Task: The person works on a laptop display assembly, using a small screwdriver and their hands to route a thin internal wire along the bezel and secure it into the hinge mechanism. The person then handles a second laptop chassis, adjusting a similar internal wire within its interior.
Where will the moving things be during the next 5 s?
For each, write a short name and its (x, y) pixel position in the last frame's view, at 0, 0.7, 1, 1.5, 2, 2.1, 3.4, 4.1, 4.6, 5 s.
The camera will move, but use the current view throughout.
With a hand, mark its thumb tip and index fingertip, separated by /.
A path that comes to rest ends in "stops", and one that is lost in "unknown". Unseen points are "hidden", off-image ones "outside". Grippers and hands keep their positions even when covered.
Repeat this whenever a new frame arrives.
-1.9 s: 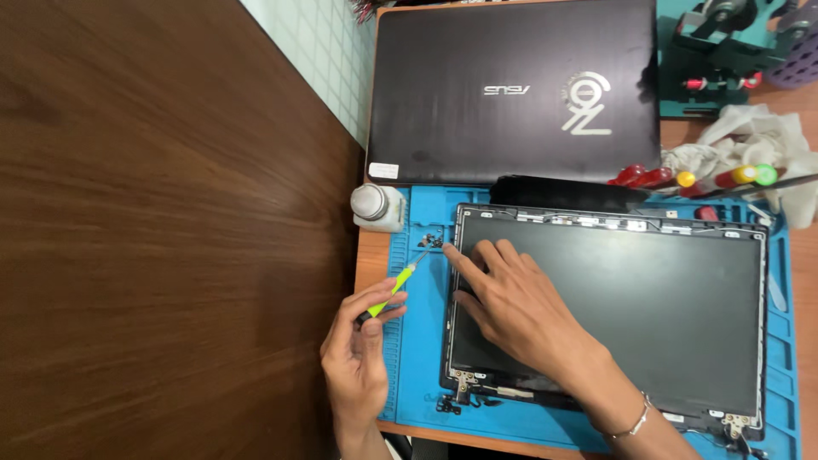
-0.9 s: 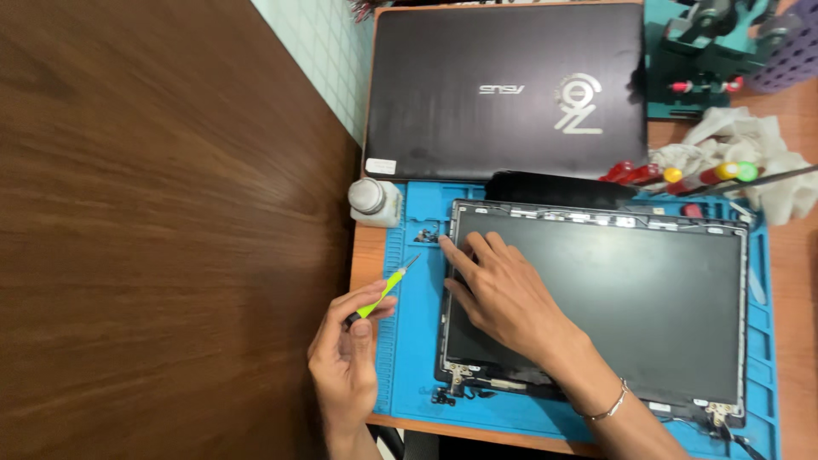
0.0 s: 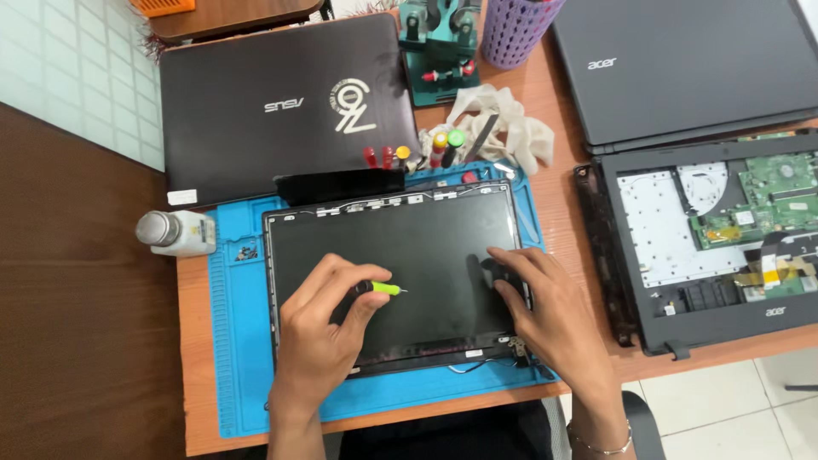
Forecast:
small lime-green screwdriver: (381, 287) (420, 171) (417, 157) (425, 157) stops
metal hinge with long thin bracket: (520, 249) (520, 249) (520, 249) (520, 249) (520, 249) (520, 249) (539, 288) (544, 288) (553, 287) (643, 293)
left hand: (394, 294)/(386, 273) (432, 167)/(426, 148) (432, 144)/(426, 130) (436, 149)/(428, 133) (445, 162)/(434, 115) (444, 165)/(430, 113) (545, 379)/(553, 368) (551, 392)/(560, 378) (537, 385)/(551, 378) (566, 383)/(589, 381)
right hand: (499, 286)/(494, 250) (491, 202)/(490, 166) (508, 192)/(498, 161) (512, 191)/(500, 162) (526, 193)/(515, 160) (533, 199)/(521, 169) (543, 240)/(540, 221) (545, 234)/(539, 226) (557, 242)/(550, 222) (663, 254)/(678, 216)

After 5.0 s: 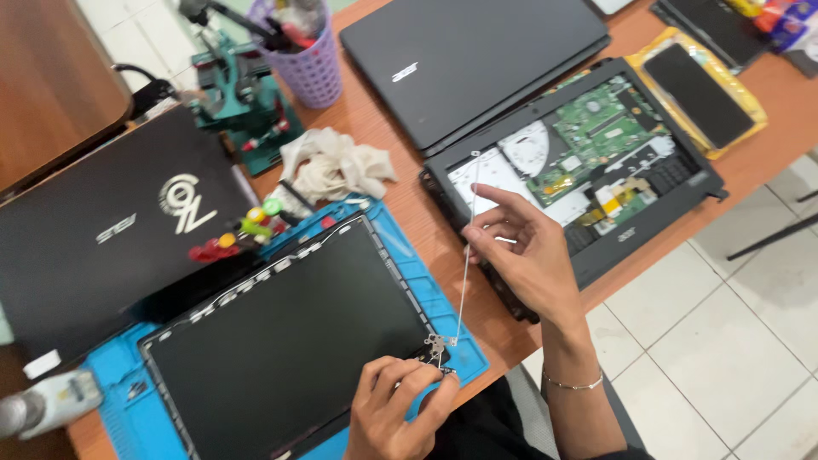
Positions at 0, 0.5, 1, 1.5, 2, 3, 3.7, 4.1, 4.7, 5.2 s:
metal hinge with long thin bracket: (465, 275) (574, 229) (591, 217) (584, 216) (585, 214) (566, 227) stops
metal hinge with long thin bracket: (171, 415) (171, 415) (171, 415) (171, 415) (171, 415) (171, 415) (171, 415) (171, 415) (171, 415) (209, 454)
left hand: (438, 386)/(451, 376) (531, 298)/(550, 282) (543, 250)/(567, 237) (542, 243)/(570, 229) (549, 250)/(573, 238) (465, 272)/(465, 257) outside outside outside outside
right hand: (470, 232)/(474, 190) (604, 186)/(624, 147) (636, 179)/(659, 154) (633, 173)/(648, 152) (627, 180)/(643, 152) (561, 203)/(563, 172) (296, 382)/(278, 355) outside outside outside/(198, 455)

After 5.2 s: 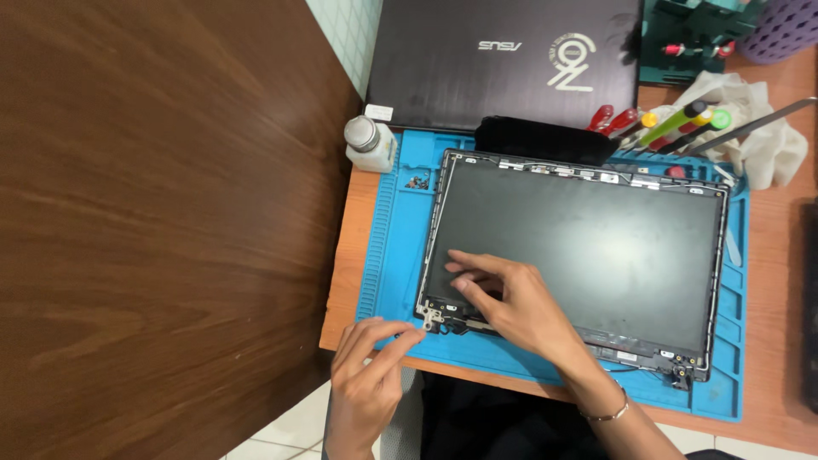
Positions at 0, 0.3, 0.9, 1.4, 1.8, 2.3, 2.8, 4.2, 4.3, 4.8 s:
metal hinge with long thin bracket: (431, 256) (454, 256) (722, 306) outside outside outside outside outside outside hidden
left hand: (398, 346)/(415, 330) (415, 354)/(437, 338) (616, 360)/(659, 370) outside outside outside outside (472, 243)/(461, 225) (455, 249)/(442, 225) (444, 247)/(442, 229)
right hand: (460, 282)/(453, 252) (488, 265)/(478, 223) outside outside outside outside outside (783, 289)/(793, 251) (757, 288)/(768, 250) (736, 283)/(759, 237)

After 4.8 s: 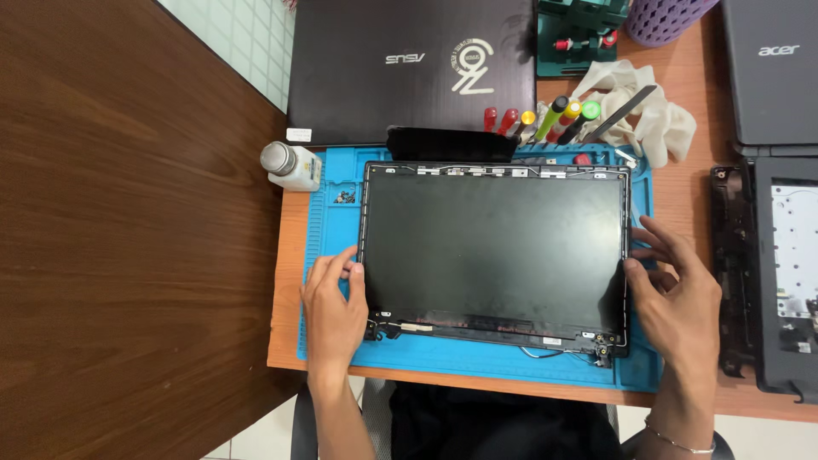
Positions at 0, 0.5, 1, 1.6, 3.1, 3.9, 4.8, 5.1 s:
laptop display assembly: (493, 256) (497, 257) (490, 251) (462, 248) stops
thin white and black antenna wire: (387, 332) (387, 332) (387, 332) (380, 325) (372, 323) (372, 318) (381, 319) (382, 319)
left hand: (356, 266)/(357, 248) (347, 272)/(357, 254) (340, 314)/(356, 289) (373, 348)/(362, 317) (355, 333)/(348, 326) (362, 310)/(356, 306) (365, 322)/(364, 313) (368, 318)/(366, 313)
right hand: (628, 263)/(642, 217) (631, 261)/(647, 218) (520, 268)/(531, 229) (394, 343)/(396, 324) (390, 325)/(393, 318) (387, 323)/(388, 315) (403, 318)/(400, 310) (400, 323)/(398, 315)

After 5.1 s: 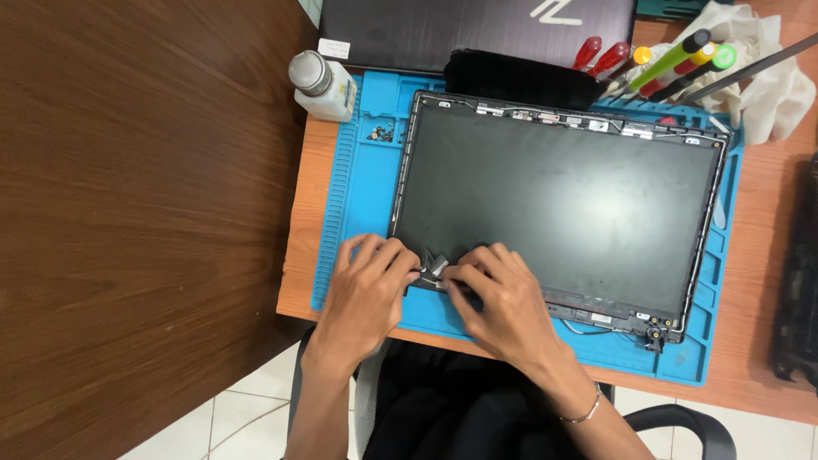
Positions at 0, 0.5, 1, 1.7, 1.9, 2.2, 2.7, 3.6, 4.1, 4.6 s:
thin white and black antenna wire: (431, 277) (425, 274) (421, 277) (420, 273) (421, 272) (419, 270) (417, 272) (404, 262) stops
left hand: (415, 274)/(414, 268) (409, 271)/(407, 266) (379, 281)/(380, 275) (392, 280)/(390, 274) (390, 282)/(390, 276) (392, 288)/(396, 278) (389, 287)/(394, 277) (389, 286)/(393, 275) (388, 286)/(392, 272) (393, 276)/(396, 255)
right hand: (451, 285)/(450, 276) (441, 292)/(438, 281) (425, 295)/(434, 281) (423, 285)/(426, 269) (423, 282)/(431, 268) (421, 277)/(433, 266) (424, 284)/(427, 272) (420, 270)/(430, 265) (422, 284)/(422, 265) (420, 278)/(424, 272)

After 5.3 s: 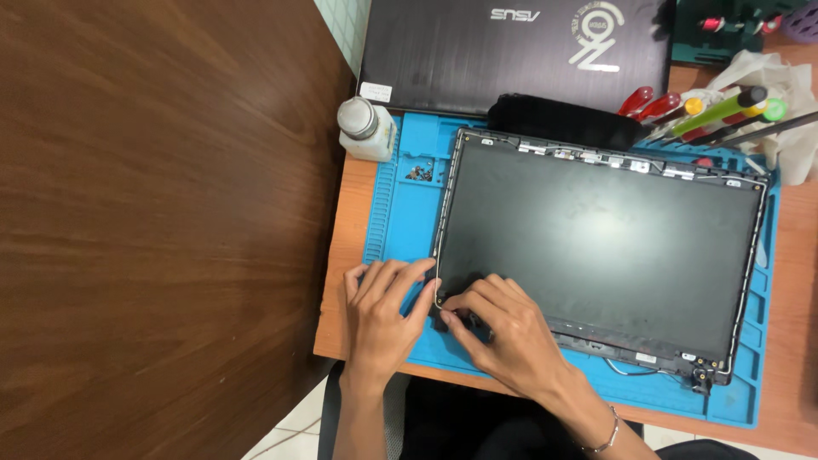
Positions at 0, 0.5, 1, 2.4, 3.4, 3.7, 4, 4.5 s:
thin white and black antenna wire: (437, 293) (444, 283) (446, 275) (434, 266) (443, 256) (440, 254) stops
left hand: (434, 283)/(428, 264) (443, 264)/(437, 245) (440, 252)/(434, 246) (432, 219)/(425, 214) (440, 193)/(435, 193) (439, 195)/(437, 194) (444, 190)/(442, 190) (441, 182)/(440, 180)
right hand: (446, 318)/(450, 311) (459, 330)/(458, 311) (461, 326)/(464, 308) (461, 322)/(460, 310) (468, 319)/(469, 311) stops

